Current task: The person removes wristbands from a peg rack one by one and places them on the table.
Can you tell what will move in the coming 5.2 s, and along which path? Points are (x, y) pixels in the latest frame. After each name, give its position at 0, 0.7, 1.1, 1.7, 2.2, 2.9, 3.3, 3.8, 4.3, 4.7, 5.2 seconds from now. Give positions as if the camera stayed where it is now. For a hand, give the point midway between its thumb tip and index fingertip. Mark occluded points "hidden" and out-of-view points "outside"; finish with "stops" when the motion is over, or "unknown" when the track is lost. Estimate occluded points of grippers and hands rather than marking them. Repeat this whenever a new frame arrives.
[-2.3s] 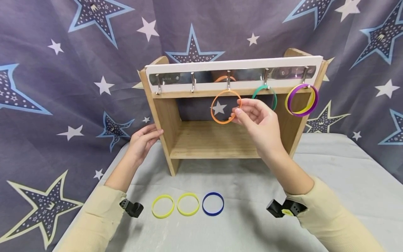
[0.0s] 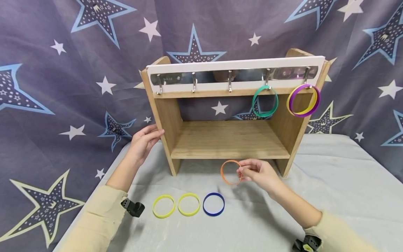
orange wristband: (231, 172) (236, 196) (238, 205) stops
green wristband: (265, 102) (265, 102) (265, 102) (265, 102) (265, 102) (265, 102) (265, 102) (262, 103) (255, 123) (252, 138) (252, 151)
right hand: (235, 167) (237, 187) (237, 195) (241, 174) (248, 145) (264, 113) (267, 112) (268, 110) (261, 126) (257, 140) (256, 152)

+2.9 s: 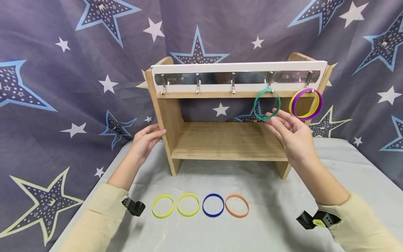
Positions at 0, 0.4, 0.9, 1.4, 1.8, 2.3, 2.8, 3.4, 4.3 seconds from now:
green wristband: (267, 104) (267, 104) (265, 105) (257, 125) (254, 140) (253, 153) (257, 163) (260, 182) (263, 206)
right hand: (266, 115) (269, 114) (271, 112) (263, 128) (258, 142) (257, 154) (260, 160) (262, 176) (261, 196)

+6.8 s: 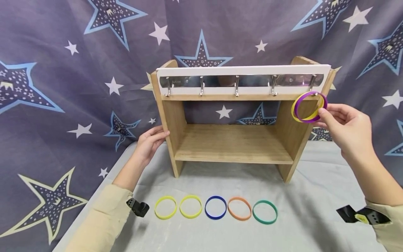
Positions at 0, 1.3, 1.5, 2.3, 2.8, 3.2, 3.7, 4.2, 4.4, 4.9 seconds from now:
purple wristband: (311, 107) (319, 107) (321, 106) (309, 137) (306, 153) (301, 168) (296, 188) (293, 207) (292, 214) (291, 215)
right hand: (312, 111) (329, 107) (331, 106) (316, 132) (312, 150) (307, 163) (299, 181) (289, 197) (288, 203) (291, 198)

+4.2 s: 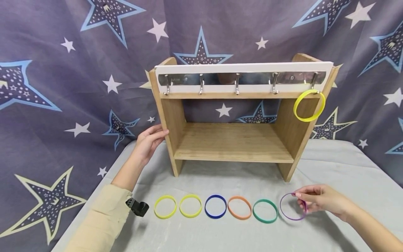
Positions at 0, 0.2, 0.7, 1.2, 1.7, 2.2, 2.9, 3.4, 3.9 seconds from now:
yellow wristband: (310, 106) (310, 106) (310, 106) (310, 106) (310, 106) (310, 106) (315, 103) (317, 122) (318, 147)
right hand: (289, 196) (288, 202) (292, 197) (298, 171) (303, 136) (313, 112) (324, 103) (327, 119) (324, 144)

